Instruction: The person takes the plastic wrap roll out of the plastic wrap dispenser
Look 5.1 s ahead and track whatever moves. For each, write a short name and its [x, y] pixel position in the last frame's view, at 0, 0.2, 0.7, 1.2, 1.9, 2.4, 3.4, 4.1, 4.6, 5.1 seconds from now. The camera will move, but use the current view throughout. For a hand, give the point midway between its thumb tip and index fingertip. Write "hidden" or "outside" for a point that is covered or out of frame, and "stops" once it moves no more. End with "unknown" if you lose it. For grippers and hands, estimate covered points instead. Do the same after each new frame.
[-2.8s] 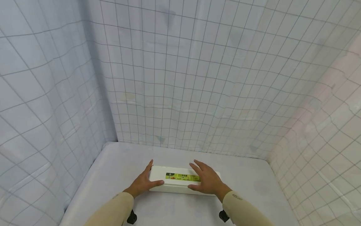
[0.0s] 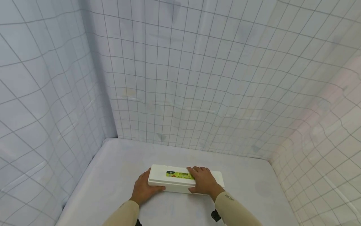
white dispenser lid with green label: [186, 176] [186, 176] [186, 176] [186, 176] [186, 175] [186, 175] [185, 172] [186, 171] [190, 171] [196, 169]
right hand: [182, 178] [182, 178] [182, 178] [182, 178] [182, 178] [182, 177] [180, 173] [182, 172] [185, 172] [191, 171]

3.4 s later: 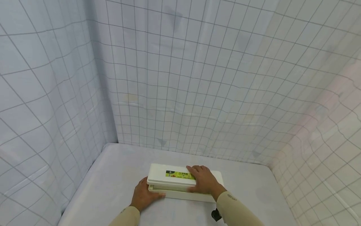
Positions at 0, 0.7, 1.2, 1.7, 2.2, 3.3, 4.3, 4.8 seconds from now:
white dispenser lid with green label: [186, 176] [187, 176] [190, 175] [197, 173] [203, 173] [218, 175] [234, 178] [245, 185]
right hand: [181, 178] [182, 177] [185, 177] [191, 175] [197, 175] [211, 176] [227, 178] [236, 185]

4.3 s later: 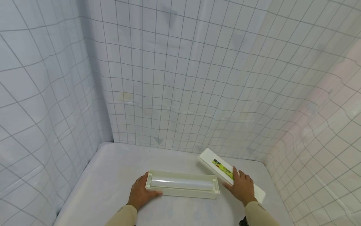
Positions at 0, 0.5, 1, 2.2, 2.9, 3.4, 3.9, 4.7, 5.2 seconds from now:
white dispenser lid with green label: [230, 175] [240, 181] [249, 187] [267, 201] [269, 205] stops
right hand: [223, 175] [232, 181] [240, 187] [259, 207] [265, 218] [265, 219] [265, 214] [262, 205] [255, 189]

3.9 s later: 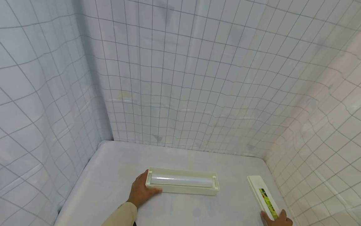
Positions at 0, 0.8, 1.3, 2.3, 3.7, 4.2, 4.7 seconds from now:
right hand: [265, 210] [262, 201] [255, 186] [234, 170] [203, 175] [197, 180] [195, 181]

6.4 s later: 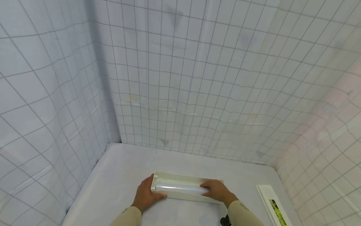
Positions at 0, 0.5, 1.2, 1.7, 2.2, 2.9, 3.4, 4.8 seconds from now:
plastic wrap roll: [187, 188] [187, 188] [188, 187] [189, 186] [192, 186] [198, 177] [205, 171] [225, 169]
right hand: [195, 191] [195, 190] [195, 187] [197, 186] [200, 184] [205, 178] [211, 174] [228, 175]

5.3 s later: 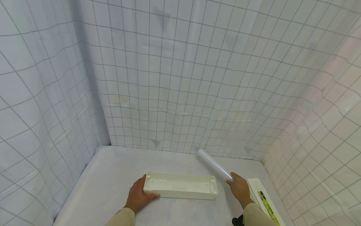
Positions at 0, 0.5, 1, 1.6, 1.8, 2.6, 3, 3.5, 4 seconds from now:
plastic wrap roll: [220, 171] [228, 175] [232, 179] [232, 180] stops
right hand: [224, 176] [231, 184] [235, 189] [236, 192] [235, 192] [231, 190] [226, 186] [226, 179] [231, 167]

